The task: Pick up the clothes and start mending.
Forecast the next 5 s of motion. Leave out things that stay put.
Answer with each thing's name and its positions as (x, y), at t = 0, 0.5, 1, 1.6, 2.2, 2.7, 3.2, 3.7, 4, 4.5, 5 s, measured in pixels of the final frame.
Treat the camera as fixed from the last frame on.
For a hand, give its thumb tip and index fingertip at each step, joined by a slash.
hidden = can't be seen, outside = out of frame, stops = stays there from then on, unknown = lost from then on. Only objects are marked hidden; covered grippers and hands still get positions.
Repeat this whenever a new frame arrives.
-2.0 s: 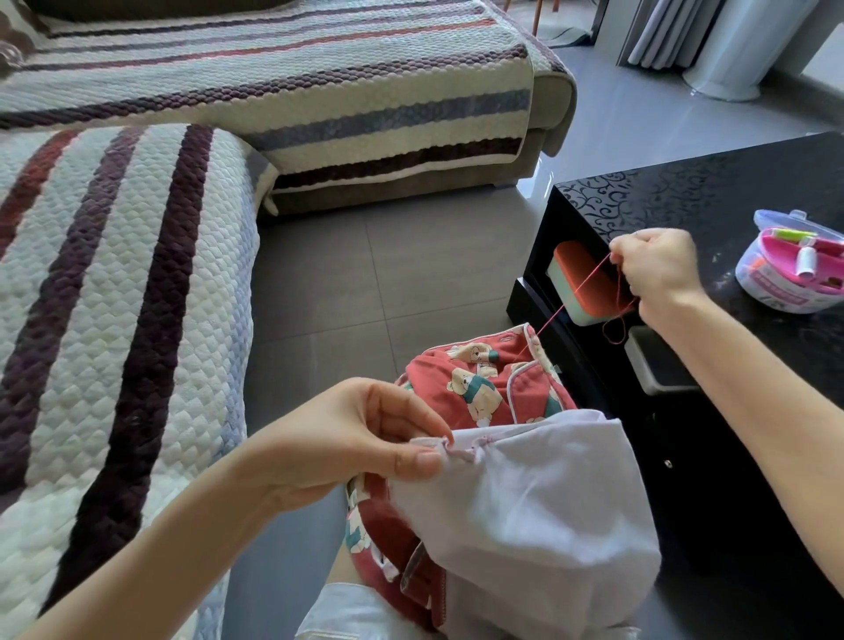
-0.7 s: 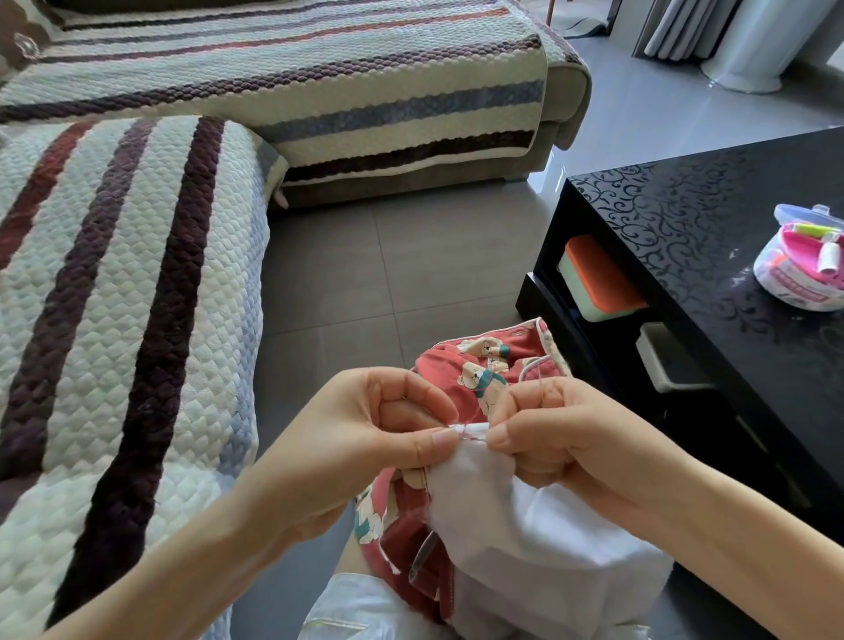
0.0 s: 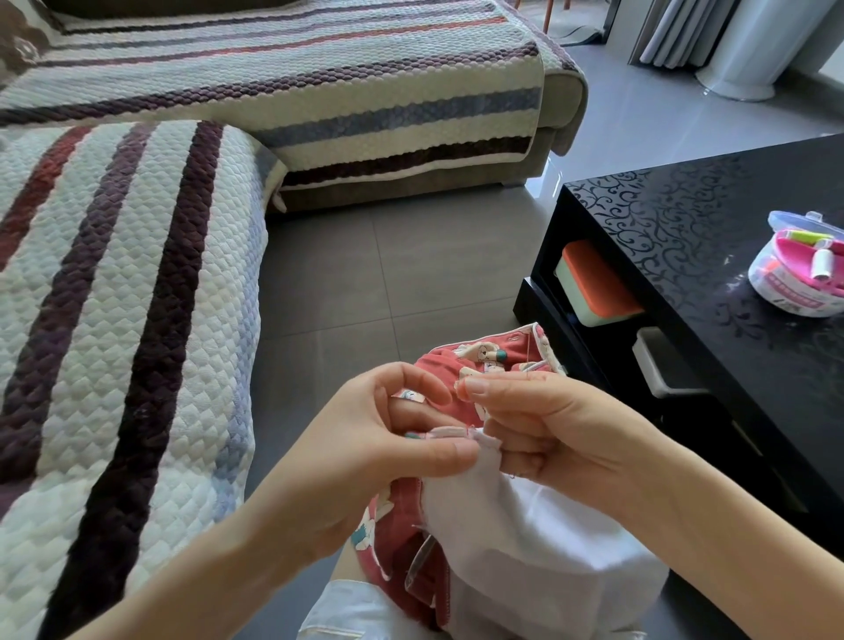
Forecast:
red bear-print garment with white lining: (508, 504) (509, 513) (509, 507) (493, 484) (493, 483) (480, 467) (491, 453) stops
sewing needle with red thread: (464, 388) (473, 364) (518, 444) (574, 308) (463, 362) (599, 303) (548, 250) (590, 304) (731, 307) (638, 269) (678, 179)
left hand: (478, 463)/(460, 406) (500, 513)/(463, 431) (467, 464)/(441, 424) (445, 379)/(434, 344) (462, 386)/(432, 342) (393, 433)/(381, 377) (546, 228)/(543, 263) (402, 248)/(380, 262) (326, 262)/(312, 272) (299, 286)/(295, 297) (331, 284)/(323, 294)
right hand: (453, 397)/(517, 378) (474, 359)/(529, 373) (510, 476)/(523, 478) (575, 287)/(565, 292) (451, 363)/(458, 382) (595, 302)/(592, 313) (521, 259)/(535, 278) (606, 267)/(618, 283) (643, 270)/(650, 288) (652, 273)/(639, 272) (745, 179)/(696, 170)

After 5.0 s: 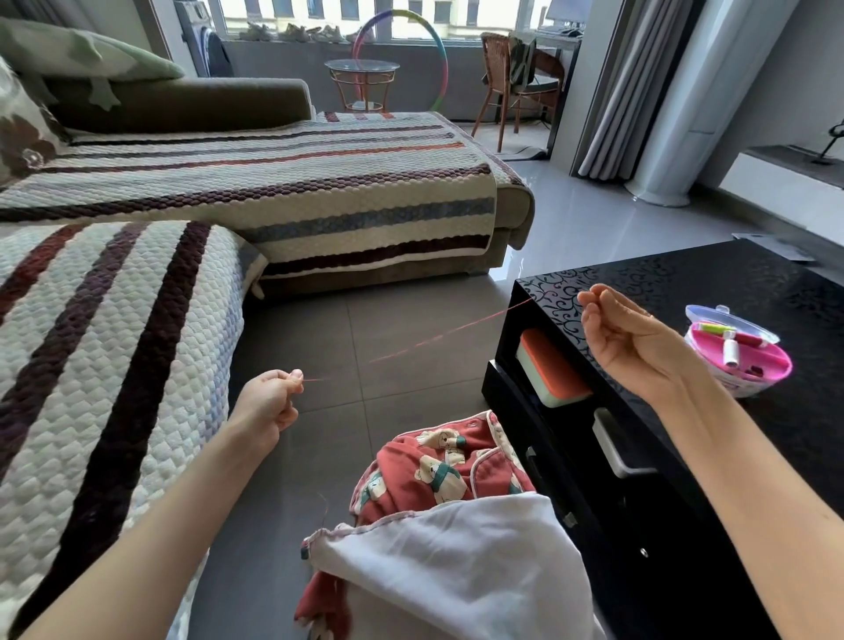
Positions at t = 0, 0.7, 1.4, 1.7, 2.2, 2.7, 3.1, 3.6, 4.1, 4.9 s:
red bear-print garment with white lining: (448, 541) (448, 541) (431, 579) (420, 576) (443, 546) (446, 538) (445, 538) (447, 537) (449, 541) (450, 550)
sewing needle with red thread: (580, 298) (550, 267) (341, 523) (396, 501) (450, 462) (450, 464) (448, 471) (454, 470) (461, 474) (460, 481)
left hand: (301, 375)/(293, 386) (399, 340)/(387, 326) (319, 558)/(328, 548) (344, 519)/(352, 524) (417, 470)/(421, 486) (430, 472)/(437, 481) (435, 474)/(438, 489) (448, 472)/(455, 482) (443, 476)/(455, 483) (452, 482)/(456, 494)
right hand: (622, 304)/(595, 290) (558, 259)/(554, 259) (330, 533)/(358, 543) (387, 509)/(400, 517) (447, 468)/(455, 468) (464, 467)/(467, 488) (460, 472)/(464, 492) (463, 473)/(465, 494) (471, 482)/(466, 489) (466, 483)/(473, 508)

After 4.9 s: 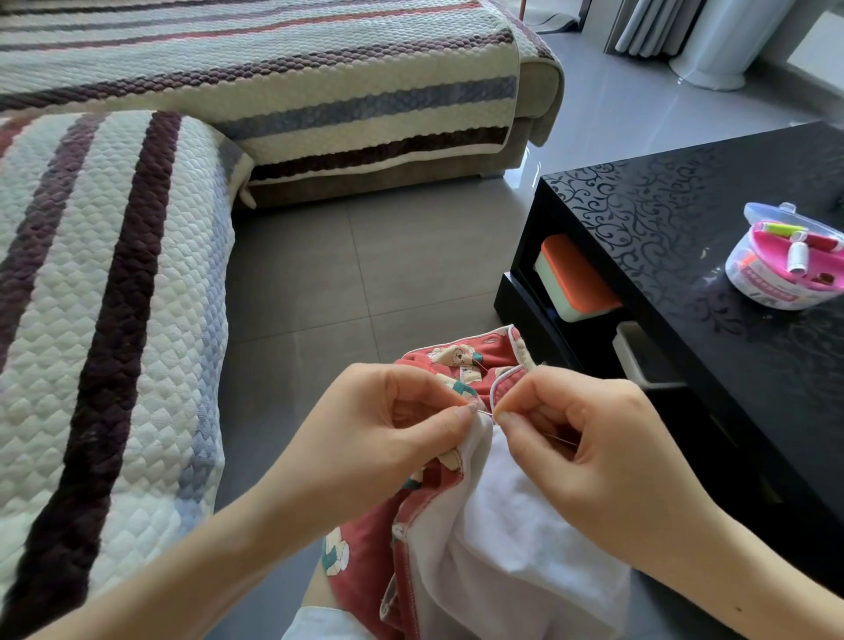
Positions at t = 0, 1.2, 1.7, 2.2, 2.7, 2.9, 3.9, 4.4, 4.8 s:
red bear-print garment with white lining: (475, 491) (476, 491) (480, 492) (480, 498) (482, 505) (482, 506) (476, 514) (482, 516) (474, 519)
sewing needle with red thread: (488, 414) (493, 421) (490, 420) (488, 413) (487, 417) (484, 437) (562, 248) (448, 411) (540, 256)
left hand: (478, 415)/(483, 430) (482, 426)/(503, 442) (508, 431)/(498, 452) (495, 421)/(497, 443) (505, 432)/(506, 448) (496, 437)/(491, 461) (439, 439)/(439, 462) (444, 432)/(446, 463) (456, 454)/(443, 465)
right hand: (496, 417)/(503, 444) (513, 435)/(503, 444) (489, 434)/(501, 441) (493, 420)/(491, 428) (491, 396)/(494, 406) (496, 415)/(486, 435) (568, 240)/(559, 247) (437, 419)/(445, 423) (551, 271)/(551, 282)

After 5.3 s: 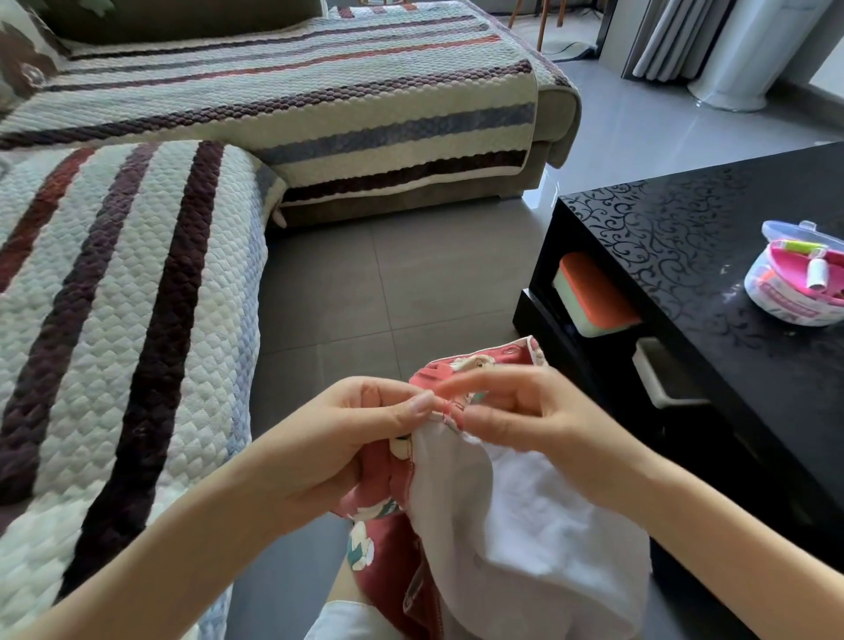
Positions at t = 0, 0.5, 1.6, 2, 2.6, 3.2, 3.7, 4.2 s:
red bear-print garment with white lining: (491, 499) (480, 498) (488, 494) (481, 478) (477, 464) (484, 464) (480, 467) (495, 476)
sewing needle with red thread: (455, 404) (499, 404) (556, 255) (559, 264) (527, 239) (497, 242) (488, 386) (518, 402)
left hand: (451, 406)/(465, 436) (443, 465)/(449, 430) (463, 448)/(481, 462) (394, 366)/(422, 392) (396, 341)/(423, 360) (435, 379)/(443, 396) (436, 407)/(439, 413) (481, 432)/(490, 442)
right hand: (448, 417)/(429, 402) (502, 432)/(499, 434) (497, 289)/(503, 310) (501, 291)/(508, 318) (468, 261)/(482, 292) (463, 251)/(464, 259) (449, 403)/(460, 428) (525, 401)/(514, 419)

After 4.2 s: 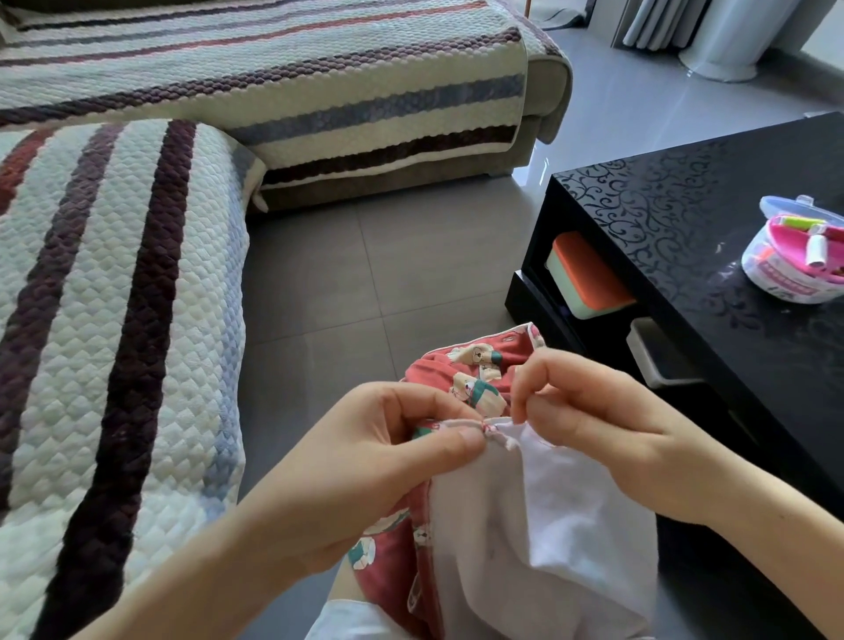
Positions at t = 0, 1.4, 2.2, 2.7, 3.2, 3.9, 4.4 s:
red bear-print garment with white lining: (504, 491) (502, 498) (499, 527) (502, 516) (498, 506) (499, 502) (492, 546)
sewing needle with red thread: (525, 406) (506, 426) (489, 355) (618, 273) (653, 233) (563, 295) (475, 469)
left hand: (487, 443)/(497, 454) (500, 433)/(502, 453) (513, 366)/(515, 380) (475, 389)/(483, 396) (410, 309)/(412, 310) (455, 406)/(444, 392) (398, 478)/(378, 463)
right hand: (533, 407)/(521, 425) (512, 418)/(502, 421) (497, 342)/(494, 358) (618, 281)/(615, 293) (642, 229)/(661, 243) (551, 300)/(559, 312) (468, 479)/(475, 484)

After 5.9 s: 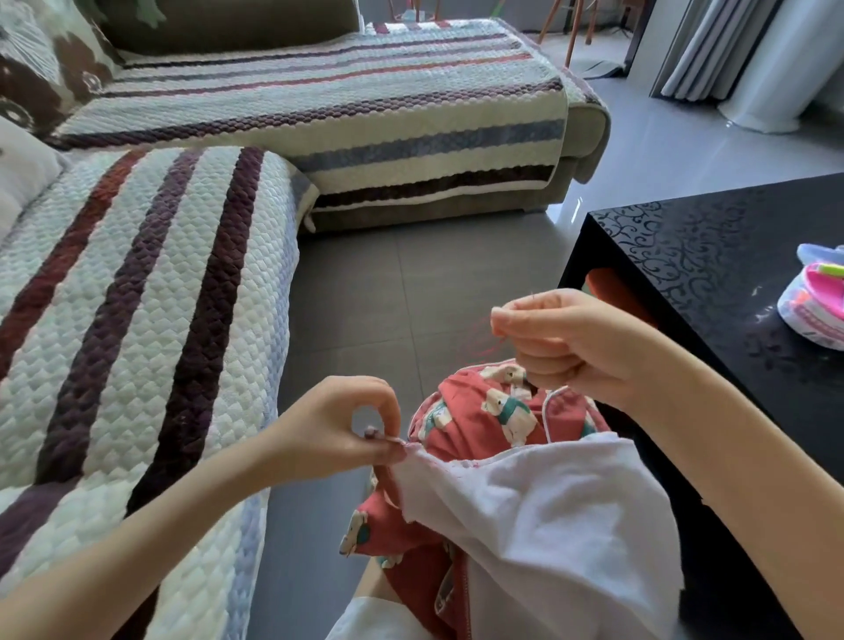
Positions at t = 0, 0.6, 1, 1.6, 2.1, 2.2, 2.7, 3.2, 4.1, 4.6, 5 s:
red bear-print garment with white lining: (514, 508) (531, 467) (531, 467) (531, 467) (531, 467) (531, 467) (531, 467) (526, 479) (508, 479) (505, 476) (502, 467)
sewing needle with red thread: (496, 314) (547, 225) (555, 235) (550, 251) (549, 223) (561, 212) (662, 197) (539, 309) (488, 360) (572, 246) (543, 232)
left hand: (416, 448)/(396, 437) (529, 327)/(540, 303) (544, 286)/(547, 274) (542, 222)/(546, 223) (541, 242)/(529, 232) (546, 250)/(534, 240) (487, 385)/(479, 404) (443, 426)/(442, 434) (420, 453)/(423, 431) (421, 434)/(413, 428) (430, 436)/(421, 428)
right hand: (479, 331)/(505, 339) (543, 233)/(571, 253) (553, 247)/(582, 252) (543, 260)/(547, 274) (549, 241)/(538, 218) (556, 235)/(540, 209) (672, 192)/(664, 194) (527, 320)/(523, 311) (477, 359)/(490, 387) (532, 266)/(527, 299) (538, 226)/(535, 258)

